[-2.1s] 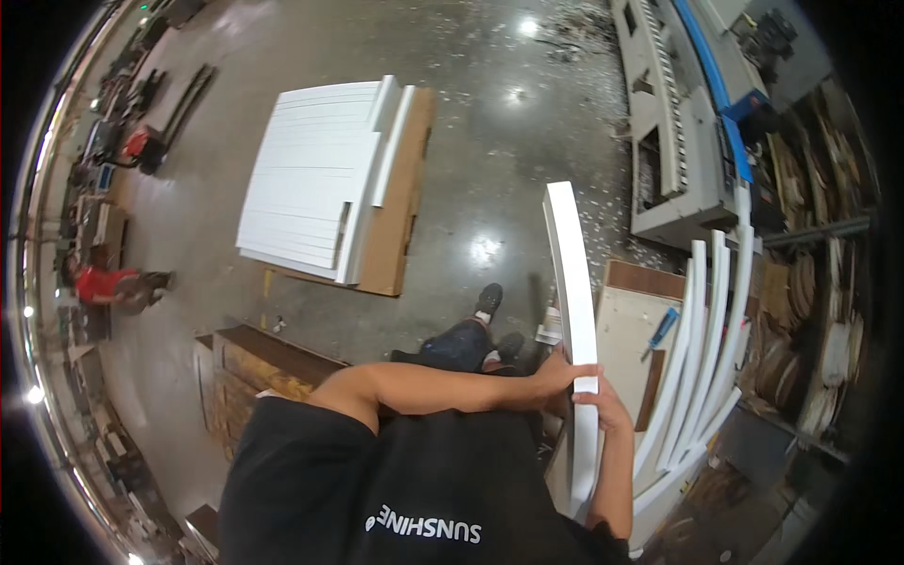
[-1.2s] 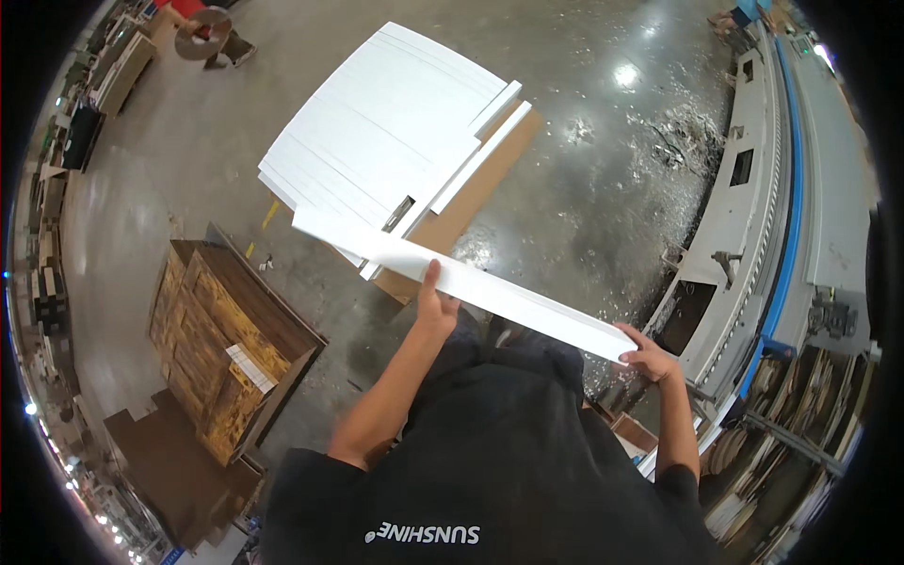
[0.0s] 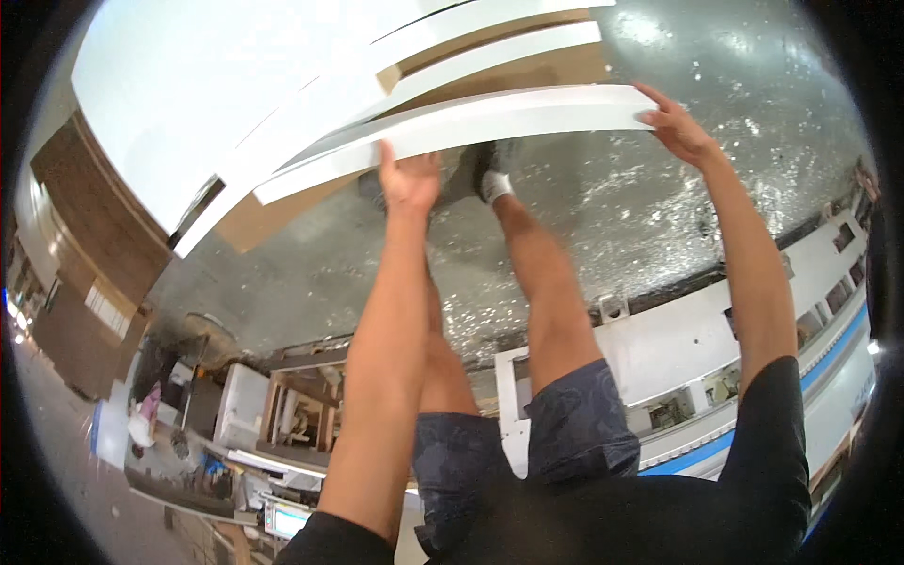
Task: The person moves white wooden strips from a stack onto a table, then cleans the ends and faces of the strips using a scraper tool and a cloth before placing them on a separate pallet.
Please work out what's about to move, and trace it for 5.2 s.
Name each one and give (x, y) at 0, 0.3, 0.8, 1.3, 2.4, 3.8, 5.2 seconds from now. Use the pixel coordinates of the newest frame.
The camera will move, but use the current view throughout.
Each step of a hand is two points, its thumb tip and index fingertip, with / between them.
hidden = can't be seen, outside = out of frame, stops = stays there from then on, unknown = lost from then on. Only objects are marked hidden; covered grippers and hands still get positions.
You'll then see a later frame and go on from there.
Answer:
bundle of white strips: (452, 123) (483, 73) (440, 82) (414, 96) (403, 112) (337, 136) (348, 161)
left hand: (375, 139)/(404, 124) (326, 146)/(382, 108) (254, 222)/(275, 204) (257, 199)/(267, 185) (278, 186)/(291, 157) (277, 194)/(298, 146) (436, 351)/(442, 346)
right hand: (642, 115)/(629, 87) (619, 51)/(607, 43) (634, 8)/(612, 27) (628, 5)/(606, 12) (663, 56)/(611, 28) (427, 85)/(404, 115) (501, 243)/(505, 227)

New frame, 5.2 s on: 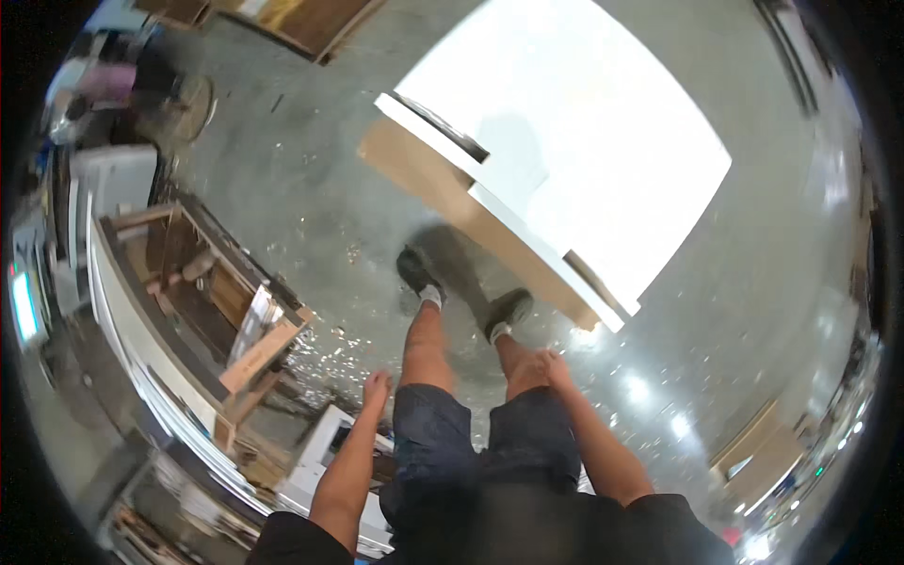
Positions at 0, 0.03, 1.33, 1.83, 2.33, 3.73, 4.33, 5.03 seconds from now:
white wooden strip: hidden hidden (187, 439) (187, 439) (187, 439) (187, 439) (200, 435) (214, 430)
white wooden strip: hidden hidden (238, 485) (238, 485) (238, 485) (228, 500) (157, 440) (243, 484)
left hand: (380, 359)/(384, 361) (382, 378)/(386, 381) (207, 343)/(212, 342) (173, 360)/(179, 359) (197, 433)/(202, 439) (220, 502)/(231, 503) (151, 451)/(149, 465) (246, 481)/(253, 494)
right hand: (529, 341)/(527, 337) (537, 350)/(535, 347) (289, 127)/(300, 124) (185, 170)/(191, 171) (141, 221)/(145, 221) (163, 389)/(162, 390) (146, 441)/(155, 441) (160, 404)/(152, 407)

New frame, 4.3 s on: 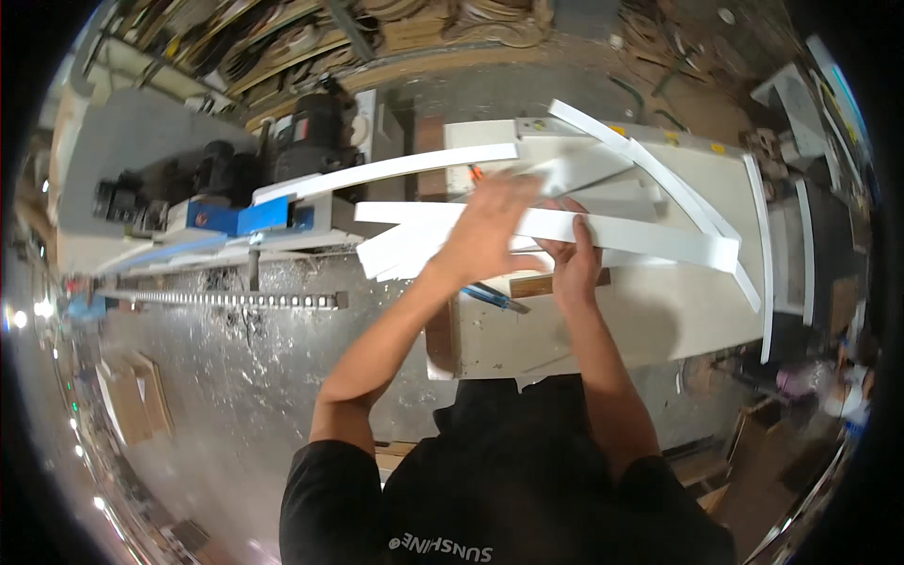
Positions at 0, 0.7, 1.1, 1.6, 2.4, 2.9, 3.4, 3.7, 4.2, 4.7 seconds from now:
blue-handled scraper: (492, 297) (492, 297) (492, 297) (492, 297) (492, 297) (492, 297) (488, 352) (491, 356) (562, 350) (631, 341)
white wooden strip: (496, 198) (484, 202) (482, 188) (506, 197) (522, 233) (518, 251) stops
white wooden strip: (671, 184) (664, 190) (661, 200) (686, 256) stops
white wooden strip: (551, 225) (393, 165) (396, 159) (486, 146) (548, 172) stops
white wooden strip: (381, 169) (381, 169) (381, 169) (472, 159) (535, 161) stops
left hand: (542, 260)/(543, 191) (389, 185)/(368, 167) (372, 187)/(362, 167) (463, 171)/(451, 146) (507, 247)/(494, 218) (505, 301)/(498, 282) (477, 358)/(478, 339) (475, 362)/(478, 345) (608, 352)/(611, 333) (586, 318)/(585, 295)
right hand: (573, 216)/(557, 198) (591, 148)/(606, 122) (569, 172)/(584, 142) (569, 228)/(581, 197) (582, 260)/(596, 233) (601, 296)/(614, 274) (591, 337)/(597, 316) (617, 332)/(621, 313) (623, 353)/(628, 329) (694, 286)/(704, 267)

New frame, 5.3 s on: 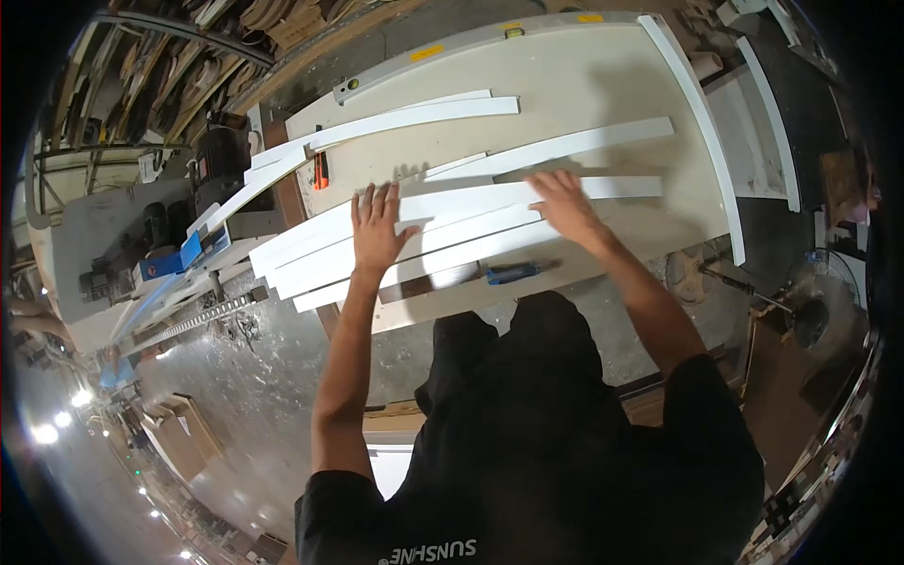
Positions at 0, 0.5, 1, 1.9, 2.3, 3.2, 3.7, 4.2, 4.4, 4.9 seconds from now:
white wooden strip: (417, 244) (417, 244) (417, 244) (417, 244) (417, 244) (417, 244) (417, 244) (417, 244) (417, 244) (412, 265)
white wooden strip: (412, 230) (412, 230) (412, 230) (412, 230) (412, 230) (412, 230) (412, 230) (412, 230) (400, 244) (406, 257)
white wooden strip: (346, 222) (346, 222) (350, 208) (366, 187) stops
white wooden strip: (516, 194) (400, 225) (400, 225) (400, 225) (400, 225) (384, 229) (396, 226) (384, 212) stops
white wooden strip: (544, 150) (511, 162) (426, 198) (405, 190) (403, 193) (417, 188) stops
left hand: (413, 225)/(391, 187) (416, 210)/(404, 180) (340, 236)/(332, 211) (337, 217)/(328, 194) (345, 220)/(332, 204) (364, 252)/(351, 224) (363, 254)/(354, 235) (372, 251)/(361, 239) (366, 262)/(355, 247) (374, 273)/(368, 261)
right hand: (532, 206)/(530, 178) (523, 175)/(510, 146) (455, 203)/(443, 176) (423, 199)/(415, 168) (422, 197)/(418, 169) (420, 232)/(415, 209) (428, 226)/(423, 205) (434, 252)/(427, 224) (435, 250)/(427, 217) (444, 265)/(439, 235)

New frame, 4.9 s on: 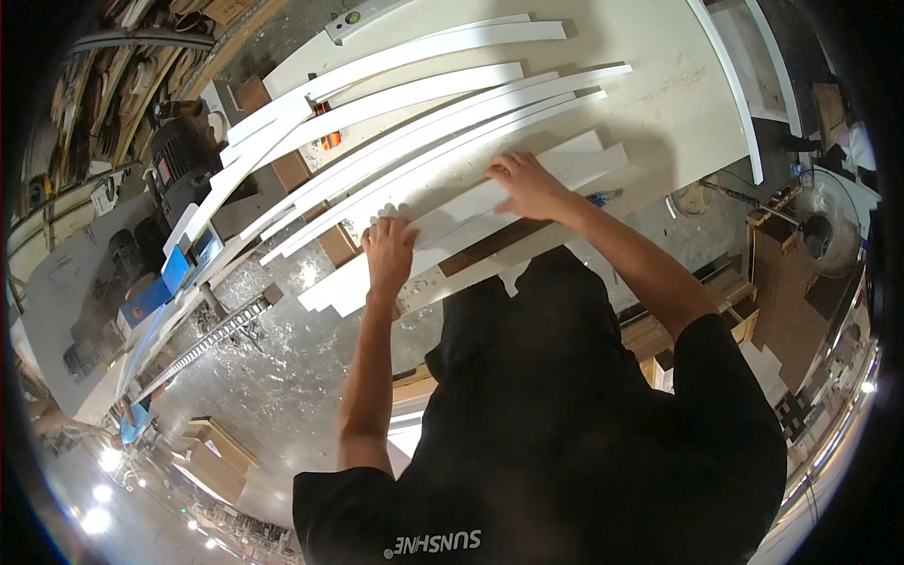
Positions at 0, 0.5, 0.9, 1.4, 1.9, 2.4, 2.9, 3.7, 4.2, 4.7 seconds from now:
white wooden strip: (480, 230) (480, 230) (480, 230) (470, 214) (435, 179) (446, 171) (454, 160) (423, 213) (398, 256) (458, 233)
white wooden strip: (459, 216) (453, 215) (437, 179) (436, 180) (425, 168) (437, 157) (447, 145) (418, 196) (397, 236) (458, 218)
white wooden strip: (449, 208) (447, 208) (432, 172) (430, 172) (421, 160) (434, 149) (447, 135) (416, 186) (392, 226) (452, 209)
white wooden strip: (384, 143) (384, 143) (384, 143) (384, 143) (386, 131) (415, 126) (433, 107) (392, 158) (363, 199) (425, 193)
white wooden strip: (421, 160) (421, 160) (421, 160) (421, 160) (418, 151) (435, 140) (453, 126) (413, 179) (382, 223) (445, 206)
white wooden strip: (442, 130) (442, 130) (442, 130) (442, 130) (439, 124) (447, 119) (458, 106) (420, 156) (391, 197) (450, 189)
left hand: (416, 233)/(404, 221) (420, 246)/(404, 229) (422, 230)/(404, 213) (418, 245)/(413, 235) (418, 198)/(391, 136) (417, 199)/(411, 124) (439, 184)/(445, 103) (272, 338)/(219, 215) (305, 321)/(312, 244) (471, 269)/(454, 251)
right hand: (498, 209)/(487, 176) (500, 203)/(492, 180) (489, 156)/(482, 138) (508, 198)/(502, 192) (496, 180)/(498, 168) (454, 204)/(463, 193) (453, 223)/(453, 212) (388, 345)/(353, 77) (481, 214)/(421, 160) (500, 212)/(448, 175)

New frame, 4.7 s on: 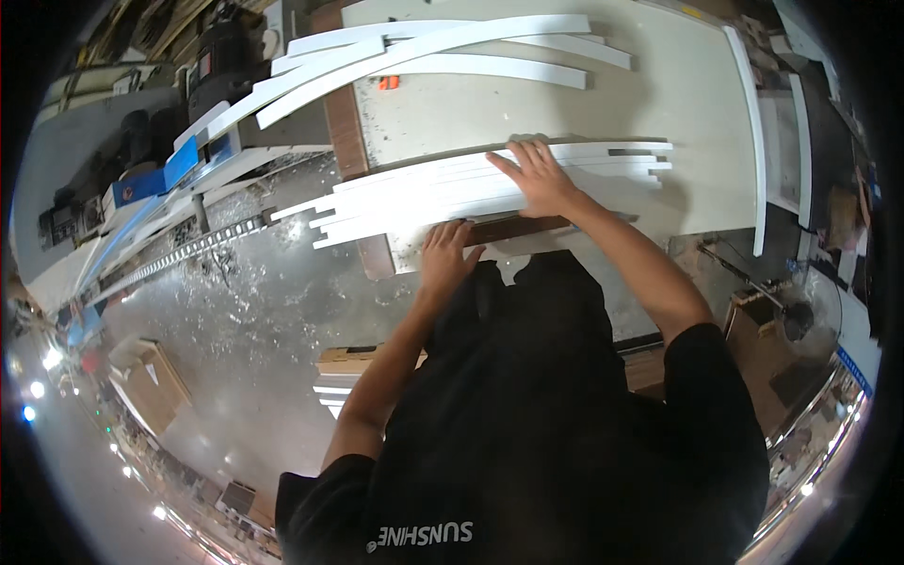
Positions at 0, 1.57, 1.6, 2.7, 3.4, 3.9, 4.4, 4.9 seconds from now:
dark brown flat block: (506, 227) (284, 230) (284, 228) (316, 220) (310, 226) (320, 217) (329, 220) (328, 220)
white wooden strip: (480, 209) (495, 177) (494, 178) (489, 202) (477, 212) (480, 209) (478, 211) (462, 208)
white wooden strip: (480, 198) (495, 164) (495, 165) (489, 188) (475, 196) (485, 193) (488, 194) (477, 190)
white wooden strip: (477, 188) (494, 154) (494, 156) (489, 177) (473, 185) (484, 183) (487, 184) (477, 181)
white wooden strip: (459, 164) (474, 133) (474, 134) (486, 145) (466, 153) (475, 156) (474, 158) (464, 158)
white wooden strip: (476, 179) (492, 146) (491, 147) (487, 167) (470, 175) (478, 176) (478, 178) (467, 175)
white wooden strip: (480, 171) (493, 136) (493, 138) (487, 155) (468, 162) (475, 166) (477, 168) (468, 165)
left hand: (480, 248)/(469, 226) (313, 239)/(296, 228) (310, 240)/(294, 230) (341, 246)/(329, 230) (328, 251)/(324, 245) (328, 242)/(330, 229) (334, 233)/(335, 226) (330, 219)/(335, 214)
right hand: (523, 203)/(490, 152) (684, 145)/(670, 137) (685, 145)/(671, 137) (693, 169)/(672, 151) (612, 151)/(642, 127) (382, 240)/(362, 171) (389, 226)/(369, 168) (387, 224)/(367, 167)

